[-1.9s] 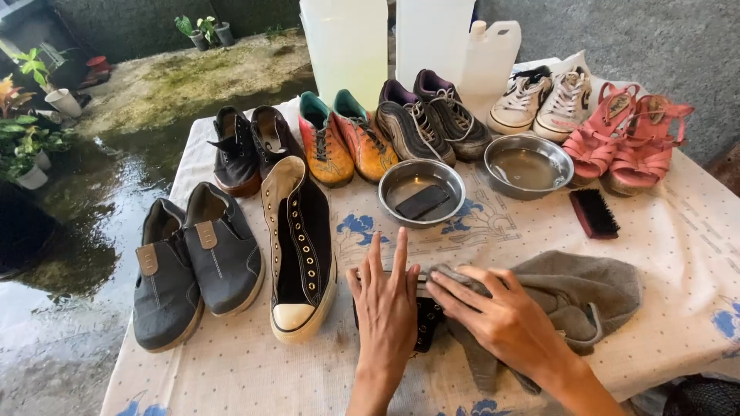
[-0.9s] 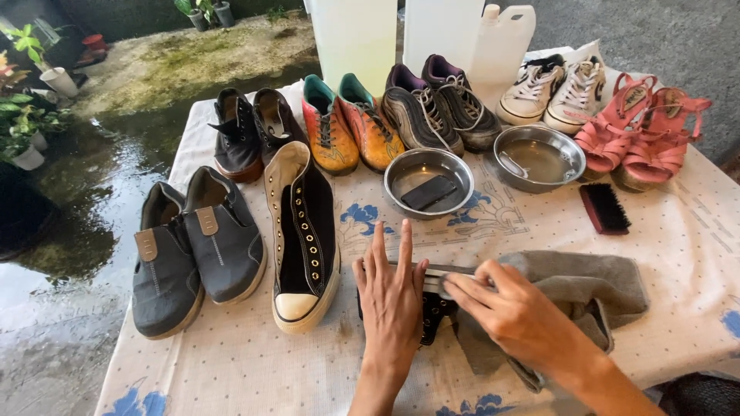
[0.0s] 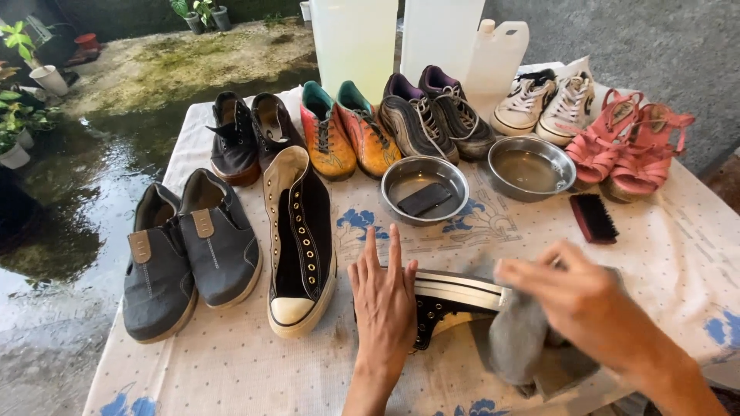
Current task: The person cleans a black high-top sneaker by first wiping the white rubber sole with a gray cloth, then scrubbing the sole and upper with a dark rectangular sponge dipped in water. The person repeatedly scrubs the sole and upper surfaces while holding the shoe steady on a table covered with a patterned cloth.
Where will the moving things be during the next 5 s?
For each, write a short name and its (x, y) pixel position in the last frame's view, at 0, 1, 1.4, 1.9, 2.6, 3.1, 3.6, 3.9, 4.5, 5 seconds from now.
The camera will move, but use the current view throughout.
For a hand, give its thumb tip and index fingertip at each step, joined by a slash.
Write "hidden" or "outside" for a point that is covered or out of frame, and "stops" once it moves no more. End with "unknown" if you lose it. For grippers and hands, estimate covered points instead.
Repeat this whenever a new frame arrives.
black high-top sneaker: (442, 303) (456, 307) (462, 305) (465, 300) (470, 294) (471, 292) (473, 296) (478, 305) (474, 292) (474, 295)
gray cloth: (538, 329) (565, 328) (571, 329) (596, 319) (589, 332) (573, 329) (579, 330) (587, 341) (547, 308) (512, 313)
left hand: (414, 264)/(393, 226) (415, 254)/(386, 220) (417, 251)/(387, 219) (420, 246)/(394, 213) (422, 243)/(399, 207) (424, 242)/(398, 206) (422, 244)/(398, 208) (428, 260)/(411, 216) (499, 238)/(502, 143) (449, 279)/(450, 185)
right hand: (547, 282)/(497, 270) (563, 324)/(553, 308) (585, 334)/(574, 307) (539, 310)/(521, 295) (614, 320)/(618, 298) (599, 344)/(575, 310) (545, 312)/(550, 275) (562, 319)/(573, 277) (552, 233)/(576, 184) (551, 299)/(536, 231)

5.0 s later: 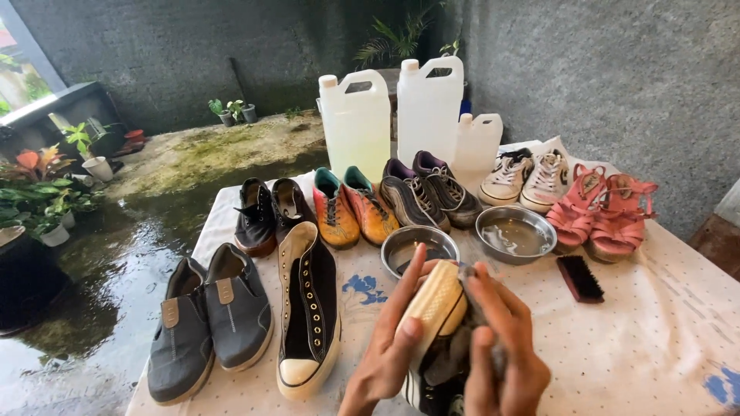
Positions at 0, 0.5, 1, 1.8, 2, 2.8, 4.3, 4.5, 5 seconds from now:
black high-top sneaker: (435, 335) (415, 338) (411, 337) (413, 334) (411, 332) (415, 337) (410, 336) (406, 337) (400, 336)
gray cloth: (460, 347) (443, 332) (437, 324) (442, 314) (441, 331) (480, 357) (496, 385) (505, 396) (509, 397)
left hand: (413, 321)/(421, 251) (400, 336)/(425, 292) (396, 329)/(426, 289) (403, 334)/(419, 288) (399, 333)/(417, 290) (407, 345)/(421, 301) (391, 339)/(408, 294) (386, 342)/(406, 295) (380, 335)/(404, 292)
right hand: (484, 333)/(475, 283) (439, 336)/(445, 295) (440, 327)/(430, 308) (435, 338)/(437, 302) (429, 352)/(431, 320) (435, 355)/(431, 315) (414, 373)/(416, 343) (429, 371)/(422, 320) (425, 357)/(417, 318)

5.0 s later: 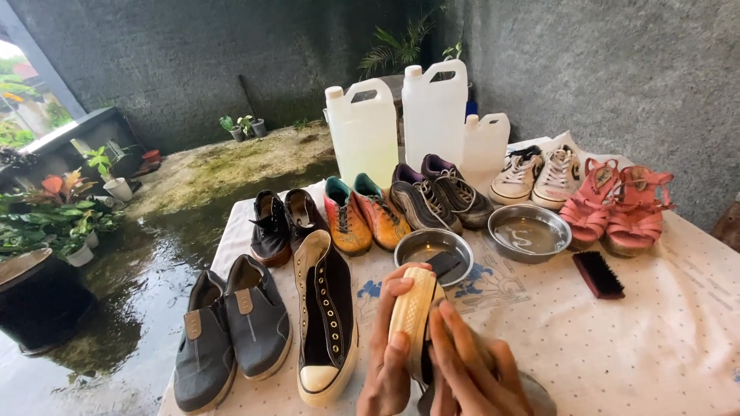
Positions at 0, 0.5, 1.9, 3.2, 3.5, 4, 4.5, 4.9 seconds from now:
black high-top sneaker: (417, 335) (423, 334) (428, 340) (437, 279) (420, 274) (420, 271) (425, 273) (426, 274)
gray cloth: (530, 393) (515, 385) (577, 315) stops
dark rectangular scrubbing sponge: (443, 262) (443, 262) (443, 262) (428, 223) (435, 208) (438, 213) stops
left hand: (397, 334)/(418, 291) (399, 339)/(420, 297) (369, 299)/(382, 270) (409, 250)/(437, 225) (380, 239)/(404, 224) (371, 228)/(401, 221) (389, 233)/(403, 220) (390, 233)/(407, 222)
right hand: (443, 356)/(433, 317) (425, 382)/(431, 345) (573, 280)/(564, 258) (445, 235)/(430, 218) (437, 232)/(435, 201) (438, 239)/(438, 207) (440, 247)/(436, 215) (438, 246)/(438, 210)

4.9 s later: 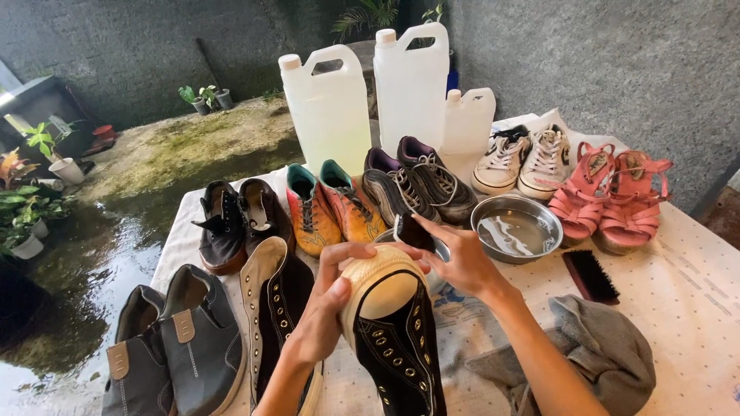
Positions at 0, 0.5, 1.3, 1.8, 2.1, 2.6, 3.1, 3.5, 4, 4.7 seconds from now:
black high-top sneaker: (395, 337) (391, 340) (393, 354) (402, 360) (399, 367) (394, 365) (408, 368) (410, 367) (408, 364) (402, 355)
dark rectangular scrubbing sponge: (414, 232) (420, 235) (407, 241) (398, 240) (398, 236) (399, 230) (401, 223) (407, 208) (433, 196) (510, 209)
left hand: (345, 280)/(370, 257) (340, 279)/(365, 255) (344, 296)/(376, 273) (358, 296)/(388, 271) (352, 302)/(387, 280) (354, 299)/(385, 274) (366, 306)/(398, 279) (366, 308)/(397, 279) (365, 302)/(395, 278) (360, 296)/(394, 272)
right hand: (415, 256)/(415, 214) (415, 253)/(410, 213) (414, 269)/(392, 226) (424, 248)/(386, 226) (426, 203)/(387, 174) (435, 266)/(407, 236) (423, 221)/(387, 208) (427, 209)/(394, 192) (433, 213)/(439, 182) (510, 221)/(507, 192)

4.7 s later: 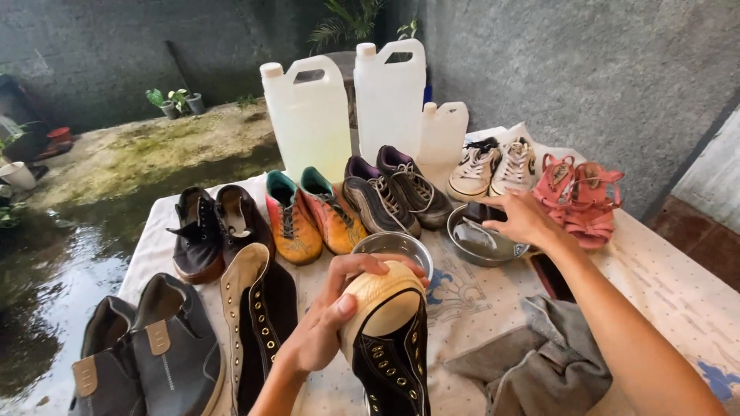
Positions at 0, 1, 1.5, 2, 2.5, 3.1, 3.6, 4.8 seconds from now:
black high-top sneaker: (391, 349) (384, 340) (383, 339) (380, 342) (378, 335) (381, 342) (387, 348) (397, 360)
dark rectangular scrubbing sponge: (483, 214) (486, 235) (481, 237) (488, 210) (500, 178) (520, 127) (485, 208) (496, 208)
left hand: (351, 294)/(382, 272) (345, 289)/(374, 268) (345, 290)/(373, 269) (346, 291)/(376, 269) (342, 288)/(372, 266) (348, 294)/(379, 271) (353, 295)/(387, 272) (365, 305)/(400, 279)
right hand: (483, 225)/(480, 198) (497, 248)/(479, 225) (493, 249)/(477, 230) (490, 223)/(471, 195) (474, 172)/(499, 210) (529, 149)/(517, 113) (506, 221)/(467, 202) (499, 209)/(484, 183)

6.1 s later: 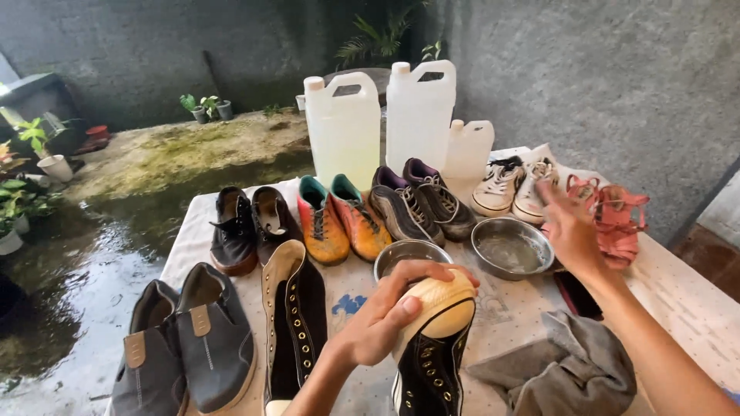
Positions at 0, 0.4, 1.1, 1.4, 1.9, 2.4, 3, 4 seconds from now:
dark rectangular scrubbing sponge: (543, 194) (531, 207) (511, 226) (518, 207) (510, 224) (508, 226) hidden (526, 205)
right hand: (556, 215)/(538, 185) (548, 226)/(502, 204) (527, 235)/(497, 221) (525, 216)/(504, 193) (539, 236)/(495, 213) (518, 236)/(489, 217) (523, 230)/(500, 210) (524, 216)/(514, 187)

